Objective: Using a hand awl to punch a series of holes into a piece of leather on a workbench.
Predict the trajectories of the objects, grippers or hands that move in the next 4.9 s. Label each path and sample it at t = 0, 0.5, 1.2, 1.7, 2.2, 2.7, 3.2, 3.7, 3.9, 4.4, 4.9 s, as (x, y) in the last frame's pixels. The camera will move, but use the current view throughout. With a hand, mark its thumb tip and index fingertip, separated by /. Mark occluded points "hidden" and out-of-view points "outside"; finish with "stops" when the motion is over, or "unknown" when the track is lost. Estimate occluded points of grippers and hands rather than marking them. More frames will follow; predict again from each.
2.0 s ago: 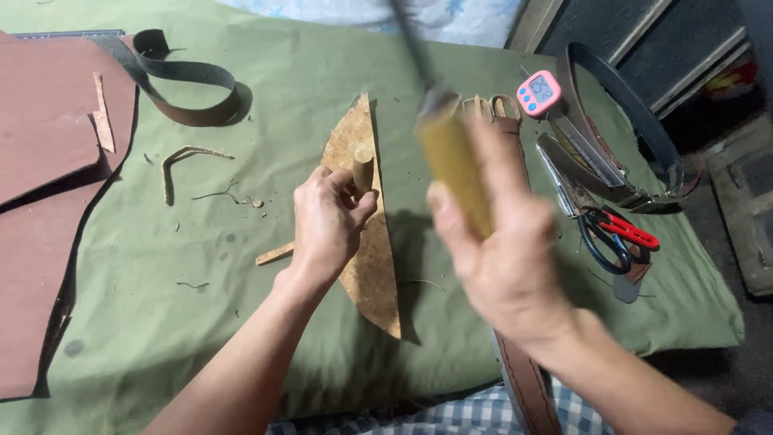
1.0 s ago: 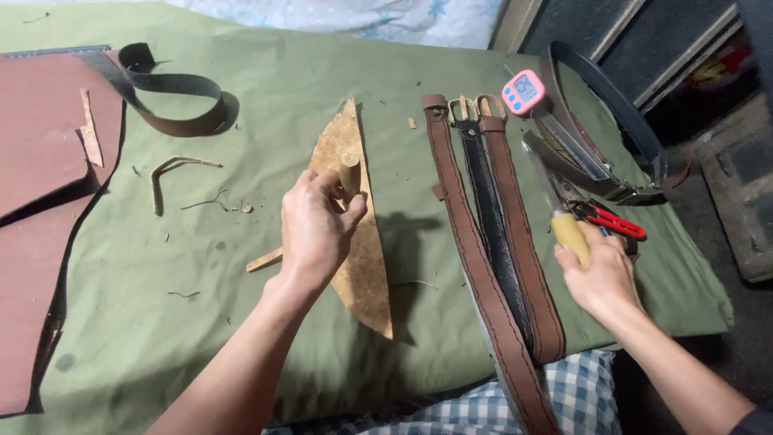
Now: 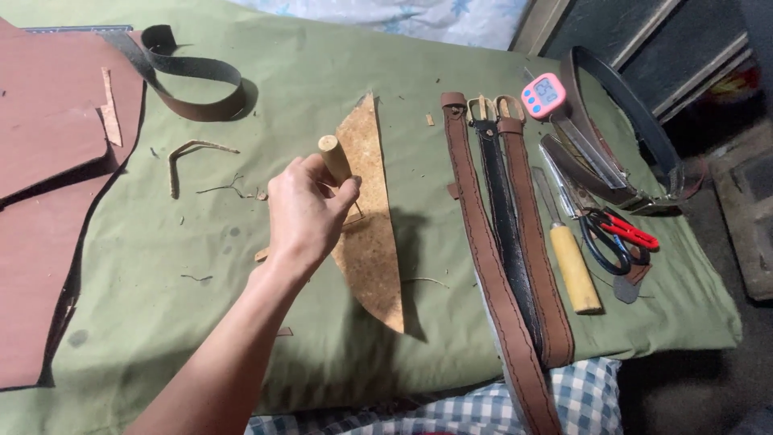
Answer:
awl with pale wooden handle: (338, 166) (335, 162) (415, 163) (403, 204) (413, 201) (411, 216) (420, 213) (420, 213) (410, 225) stops
narrow leather strip: (265, 254) (261, 257) (300, 147) hidden hidden hidden hidden hidden hidden hidden hidden
left hand: (350, 188)/(343, 191) (350, 182)/(339, 190) (378, 184)/(384, 127) (347, 138)/(363, 135) (360, 142)/(378, 133) (345, 169)/(367, 161) (347, 177)/(368, 169) (341, 180)/(366, 171) (340, 188)/(363, 180) stops

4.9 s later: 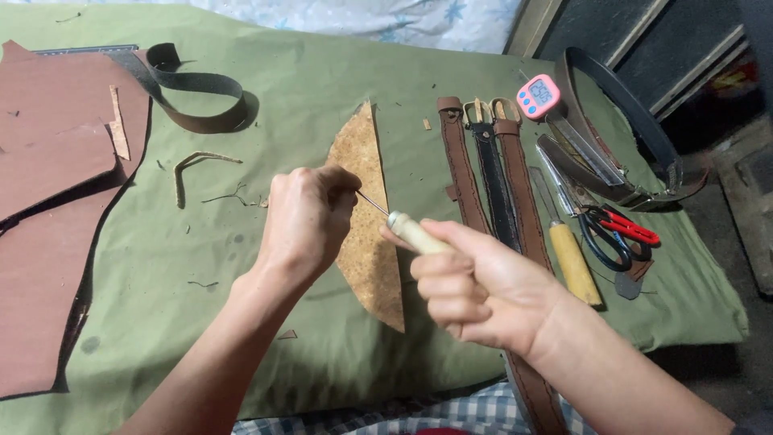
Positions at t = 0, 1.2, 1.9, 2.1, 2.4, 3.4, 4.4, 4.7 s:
left hand: (341, 194)/(361, 187) (347, 197)/(363, 186) (346, 193)/(361, 187) (349, 195)/(366, 185) (345, 201)/(365, 194) (345, 205)/(368, 204) (351, 202)/(369, 192) (355, 190)/(362, 193)
right hand: (423, 227)/(398, 237) (412, 231)/(408, 243) (413, 234)/(403, 245) (432, 225)/(400, 237) (410, 246)/(401, 249) (424, 236)/(398, 249) (420, 229)/(395, 256) (429, 218)/(402, 229)

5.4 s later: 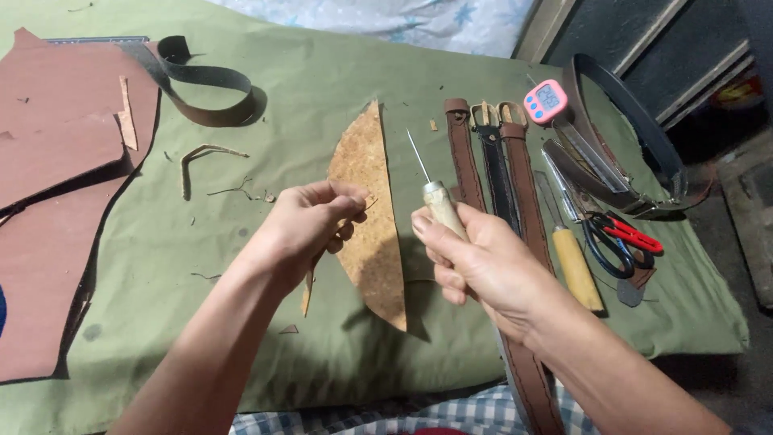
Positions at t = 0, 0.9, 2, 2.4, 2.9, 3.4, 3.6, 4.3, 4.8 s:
awl with pale wooden handle: (438, 202) (424, 240) (400, 236) (381, 233) (379, 221) (384, 217) (388, 223) (423, 215) (417, 218)
narrow leather strip: (310, 278) (361, 232) (345, 263) (345, 268) (339, 272) (346, 268) (354, 265) (326, 273) (330, 268)
left hand: (357, 204)/(361, 204) (368, 239)/(367, 239) (366, 245)/(360, 243) (367, 249)/(359, 247) (369, 256)/(362, 252) (365, 254)/(361, 249) (367, 242)/(368, 243) (365, 191)/(365, 193) (365, 192)/(366, 188)
right hand: (415, 224)/(413, 227) (428, 260)/(414, 235) (406, 242)/(397, 229) (400, 228)/(394, 237) (390, 233)/(387, 223) (399, 226)/(397, 224) (399, 224)/(396, 216) (423, 229)/(411, 216) (421, 234)/(405, 223)

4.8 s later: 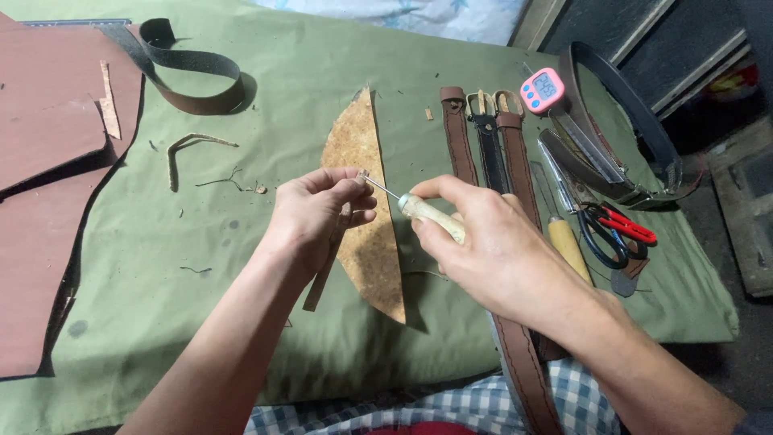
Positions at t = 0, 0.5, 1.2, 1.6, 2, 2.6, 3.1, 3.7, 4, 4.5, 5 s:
awl with pale wooden handle: (418, 209) (420, 208) (412, 218) (421, 214) (428, 218) (430, 221) (418, 223) (432, 220) (428, 223) (424, 218) (428, 224)
narrow leather strip: (327, 260) (329, 260) hidden hidden hidden hidden hidden hidden (275, 303) stops
left hand: (363, 182)/(363, 178) (367, 181)/(365, 180) (354, 185)/(365, 187) (354, 172)/(364, 164) (360, 181)/(372, 183) (359, 192)/(371, 194) (360, 190)/(374, 185) (360, 181)/(381, 185) (361, 185)/(383, 182) (366, 181)/(383, 178) (359, 179)/(382, 174)
right hand: (422, 225)/(405, 214) (425, 226)/(408, 213) (414, 239)/(409, 208) (431, 206)/(424, 219) (438, 214)/(422, 221) (438, 215)/(413, 231) (407, 239)/(413, 225) (446, 210)/(410, 225) (422, 239)/(417, 228) (429, 226)/(414, 221) (446, 215)/(402, 226)

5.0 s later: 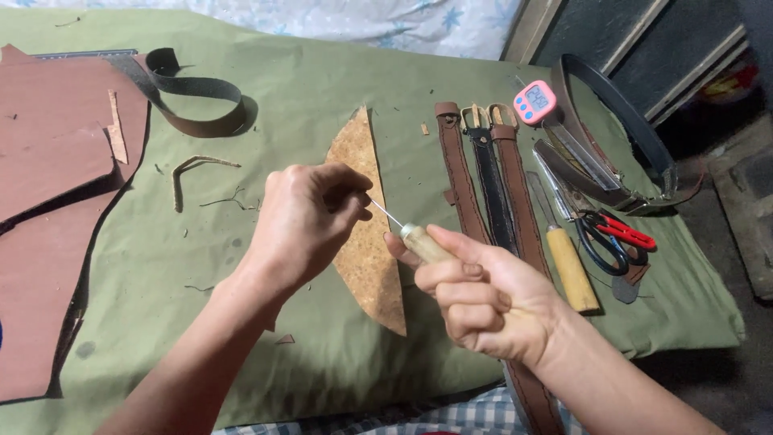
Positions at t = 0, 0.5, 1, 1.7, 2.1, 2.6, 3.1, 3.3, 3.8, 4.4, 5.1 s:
awl with pale wooden handle: (418, 240) (418, 231) (414, 238) (414, 238) (415, 238) (407, 240) (410, 240) (417, 239) (419, 244) (414, 248) (417, 266)
left hand: (350, 198)/(373, 192) (348, 197)/(368, 192) (346, 209)/(372, 208) (347, 201)/(374, 199) (348, 193)/(376, 196) (348, 195)/(378, 194) (352, 196)/(382, 193) (347, 201)/(376, 197) (352, 210)/(380, 212) (349, 208)/(373, 207) (349, 238)/(375, 236)
right hand: (436, 231)/(392, 243) (417, 249)/(419, 250) (411, 245)/(416, 264) (413, 247)/(414, 258) (426, 230)/(400, 253) (410, 243)/(399, 267) (409, 240)/(395, 263) (404, 251)/(418, 246) (428, 235)/(408, 255) (411, 259)/(413, 273) (426, 260)/(405, 274)

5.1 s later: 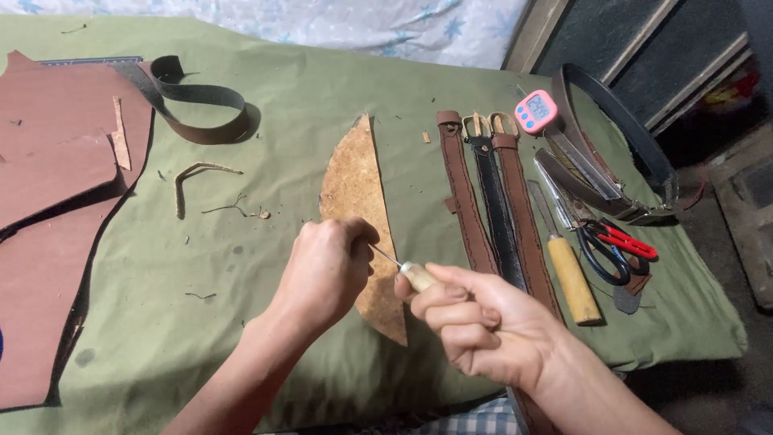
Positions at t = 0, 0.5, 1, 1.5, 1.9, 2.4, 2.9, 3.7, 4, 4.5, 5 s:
awl with pale wooden handle: (418, 277) (419, 271) (425, 265) (432, 269) (427, 256) (430, 274) (423, 275) (425, 274) (429, 291) (425, 284) (429, 273)
left hand: (350, 248)/(376, 246) (363, 222)/(387, 226) (367, 219)/(389, 224) (373, 216)/(395, 225) (357, 216)/(380, 216) (364, 242)/(386, 243) (368, 235)/(390, 235) (368, 238)/(385, 234) (372, 244)/(389, 238) (361, 260)/(386, 258) (366, 243)/(388, 231)
right hand: (427, 271)/(406, 286) (425, 261)/(403, 286) (418, 272)/(435, 295) (441, 258)/(408, 282) (424, 272)/(421, 267) (442, 266)/(419, 281) (421, 277)/(415, 298) (429, 262)/(402, 284) (424, 273)/(406, 305) (432, 274)/(411, 289) (422, 277)/(411, 296)

